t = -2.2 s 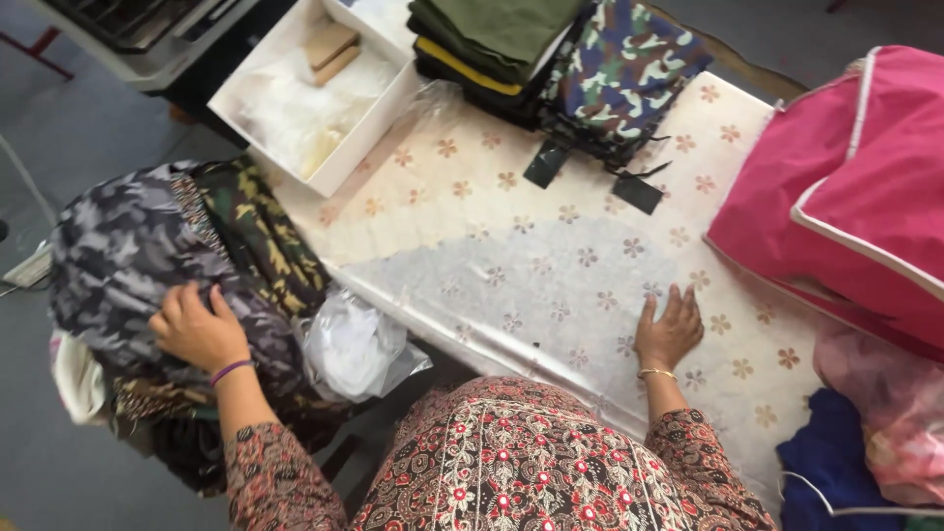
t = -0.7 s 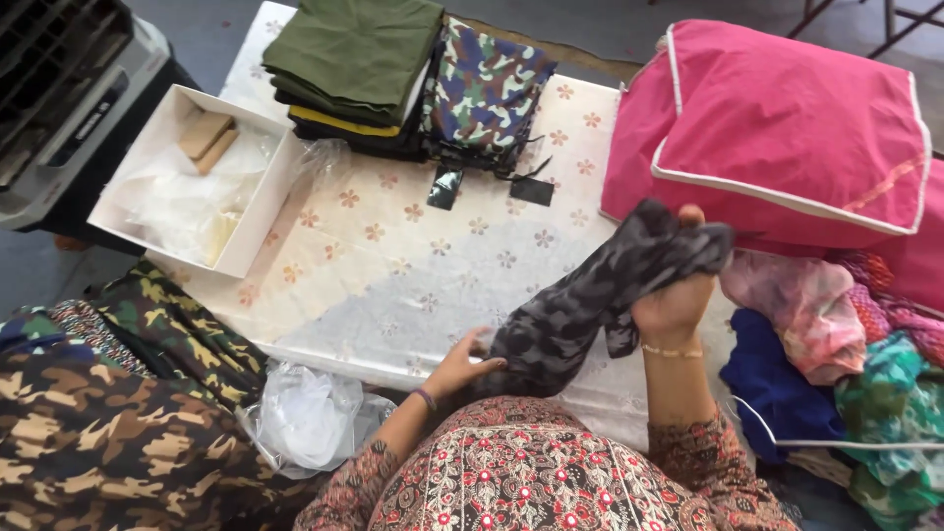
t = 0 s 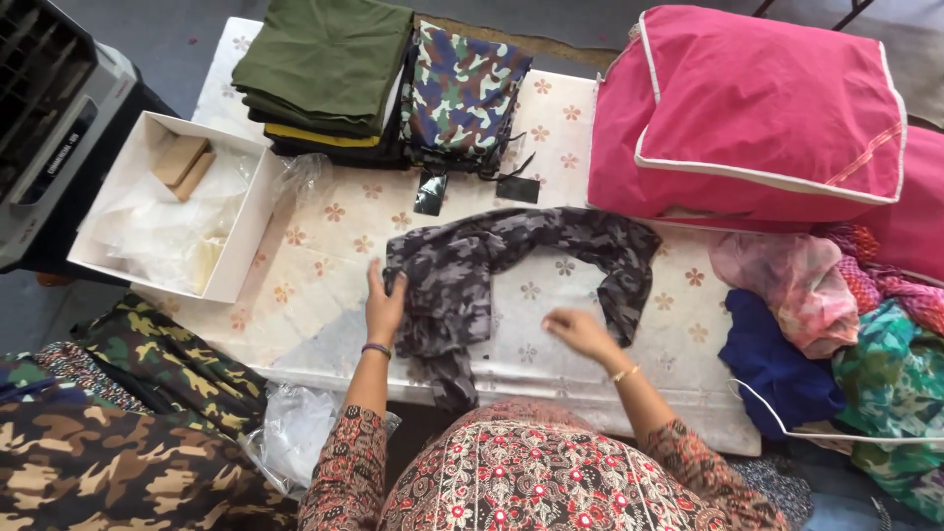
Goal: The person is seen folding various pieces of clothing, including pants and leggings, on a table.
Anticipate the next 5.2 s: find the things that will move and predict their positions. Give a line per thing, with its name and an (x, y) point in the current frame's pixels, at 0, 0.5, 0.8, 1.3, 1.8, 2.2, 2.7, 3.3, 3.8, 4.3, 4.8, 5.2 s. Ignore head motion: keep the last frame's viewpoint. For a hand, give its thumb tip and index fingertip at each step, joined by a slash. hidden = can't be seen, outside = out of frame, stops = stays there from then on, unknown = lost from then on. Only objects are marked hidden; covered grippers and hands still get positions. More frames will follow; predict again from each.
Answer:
gray and black camouflage pants: (494, 258) (574, 292) (515, 299) (514, 308) (498, 311) (464, 255) (467, 247) (459, 252) (465, 257) (477, 264) (475, 259) (471, 258)
left hand: (402, 278)/(376, 256) (520, 309)/(536, 268) (448, 304)/(444, 296) (366, 297)/(354, 296) (373, 273)/(361, 265) (328, 199)/(311, 176) (316, 251)/(296, 234) (435, 293)/(430, 251) (432, 286)/(423, 245) (494, 288)/(480, 245) (463, 293)/(445, 255) (342, 253)/(332, 237)
right hand: (544, 326)/(544, 324) (472, 384)/(480, 319) (538, 304)/(547, 283) (711, 300)/(734, 289) (603, 267)/(626, 236) (647, 232)/(665, 220) (607, 299)/(634, 269) (643, 295)/(671, 270) (681, 328)/(707, 332) (693, 303)/(724, 298) (600, 316)/(627, 289) (599, 284)/(621, 263)

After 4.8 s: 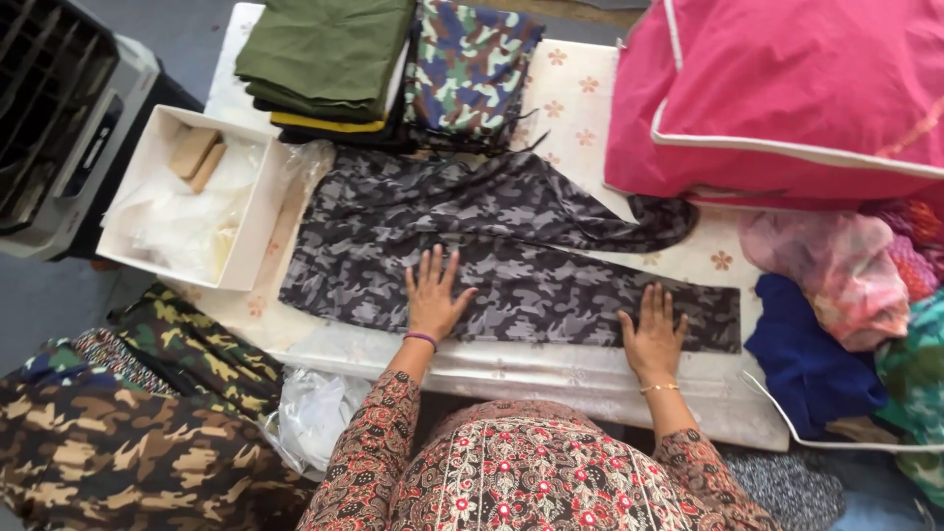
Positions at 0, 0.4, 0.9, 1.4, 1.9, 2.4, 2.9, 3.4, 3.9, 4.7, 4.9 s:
gray and black camouflage pants: (487, 254) (481, 255) (496, 249) (497, 246) (485, 262) (483, 292) (470, 284) (481, 289) (498, 287) (505, 283) (503, 275)
left hand: (474, 289)/(455, 250) (348, 253)/(337, 236) (370, 157)/(348, 148) (358, 164)/(349, 153) (277, 246)/(284, 238) (293, 289)/(274, 274) (357, 290)/(325, 252) (406, 324)/(392, 289) (412, 329)/(416, 321) (426, 204)/(423, 197) (394, 207)/(382, 180)
right hand: (620, 313)/(651, 283) (620, 279)/(644, 255) (596, 233)/(604, 223) (623, 207)/(632, 198) (665, 259)/(649, 247) (622, 325)/(614, 300) (692, 283)/(685, 262) (711, 331)/(719, 324) (716, 311)/(733, 315) (723, 318)/(743, 326) (718, 313)/(739, 320)

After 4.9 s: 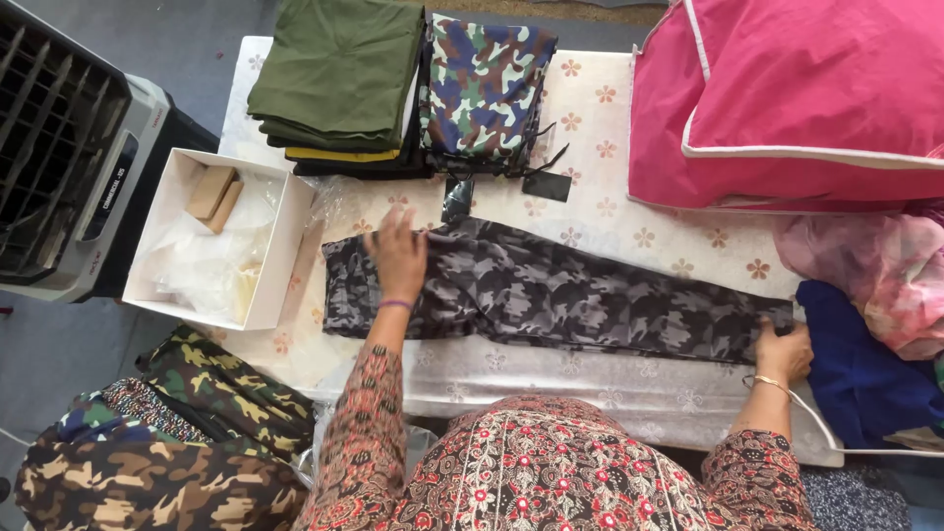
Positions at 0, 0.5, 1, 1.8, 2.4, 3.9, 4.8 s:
left hand: (426, 233)/(412, 207) (335, 305)/(325, 297) (390, 255)/(389, 244) (420, 307)/(410, 311) (404, 288)/(401, 276) (406, 261)/(388, 231) (472, 237)/(482, 225)
right hand: (767, 316)/(790, 323) (774, 307)/(795, 313) (778, 311)/(800, 318) (780, 313)/(805, 316) (649, 267)/(666, 253) (516, 344)/(532, 342) (763, 337)/(792, 330)

